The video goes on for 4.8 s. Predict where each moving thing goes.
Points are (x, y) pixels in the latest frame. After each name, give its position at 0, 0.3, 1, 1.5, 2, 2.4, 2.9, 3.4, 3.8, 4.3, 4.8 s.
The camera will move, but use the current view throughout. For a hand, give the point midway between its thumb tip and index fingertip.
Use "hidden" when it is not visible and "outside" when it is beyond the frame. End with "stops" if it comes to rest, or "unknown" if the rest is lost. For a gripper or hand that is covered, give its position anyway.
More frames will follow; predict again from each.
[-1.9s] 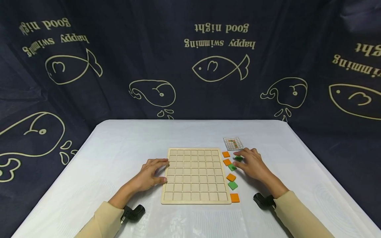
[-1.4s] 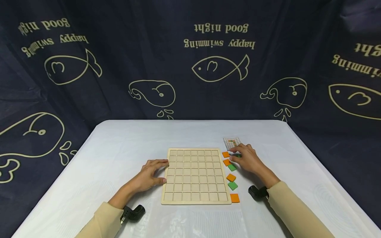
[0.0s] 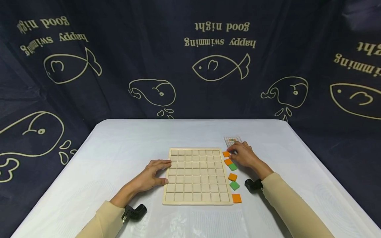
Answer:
orange square tile: (226, 154) (227, 154) (223, 154) (212, 156) (201, 159) (195, 159) (191, 159) stops
right hand: (229, 154) (230, 154) (226, 154) (215, 157) (204, 160) (198, 160) (193, 161) stops

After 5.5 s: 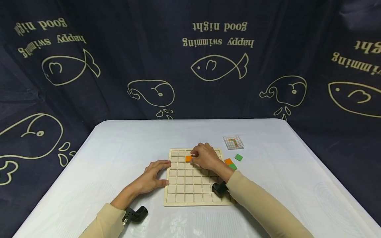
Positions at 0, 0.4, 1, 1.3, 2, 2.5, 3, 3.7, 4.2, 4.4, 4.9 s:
green square tile: (239, 157) (239, 157) (239, 157) (239, 157) (239, 157) (238, 157) (238, 157) (239, 156) (232, 156) (226, 157) (210, 158)
right hand: (192, 158) (196, 156) (217, 154) (227, 155) (240, 156) (242, 158) (242, 159) (243, 158) (235, 157) (229, 158) (213, 160)

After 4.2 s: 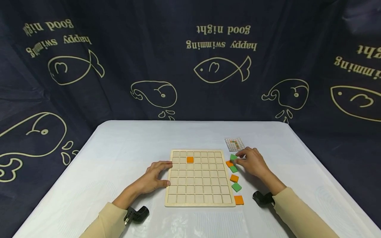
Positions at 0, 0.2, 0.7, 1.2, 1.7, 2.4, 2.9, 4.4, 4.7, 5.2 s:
green square tile: (233, 157) (228, 158) (212, 159) (203, 158) (199, 158) stops
right hand: (237, 159) (231, 159) (215, 161) (205, 160) (201, 159) (200, 160) (199, 161) (221, 165) (230, 171) (235, 178)

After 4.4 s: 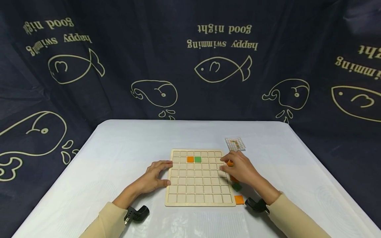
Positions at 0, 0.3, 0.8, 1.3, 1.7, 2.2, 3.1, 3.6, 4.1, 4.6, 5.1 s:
orange square tile: (233, 179) (233, 179) (233, 179) (234, 178) (234, 178) (235, 176) (213, 158) (206, 155) (205, 157) stops
right hand: (221, 165) (230, 171) (236, 178) (237, 181) (238, 181) (238, 179) (215, 160) (209, 157) (207, 158) stops

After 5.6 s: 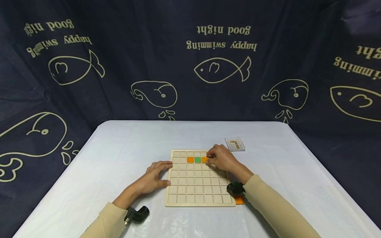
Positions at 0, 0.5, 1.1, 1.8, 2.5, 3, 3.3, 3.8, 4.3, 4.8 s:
green square tile: (234, 169) (234, 169) (234, 169) (234, 169) (234, 169) (234, 170) (234, 170) (233, 170) (229, 169) (216, 164)
right hand: (207, 160) (219, 158) (231, 164) (237, 170) (236, 170) (237, 171) (237, 172) (237, 171) (231, 170) (218, 165)

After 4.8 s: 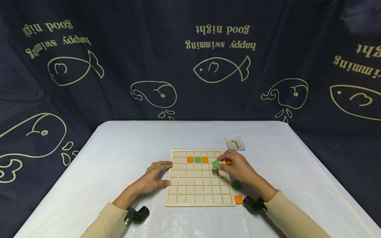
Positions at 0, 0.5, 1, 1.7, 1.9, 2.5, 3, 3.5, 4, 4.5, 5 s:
green square tile: (215, 164) (207, 161) (205, 162) (206, 166) stops
right hand: (218, 165) (209, 162) (206, 162) (207, 166) (207, 167) (207, 167) (207, 166) (214, 162) (225, 162) (231, 163) (232, 164)

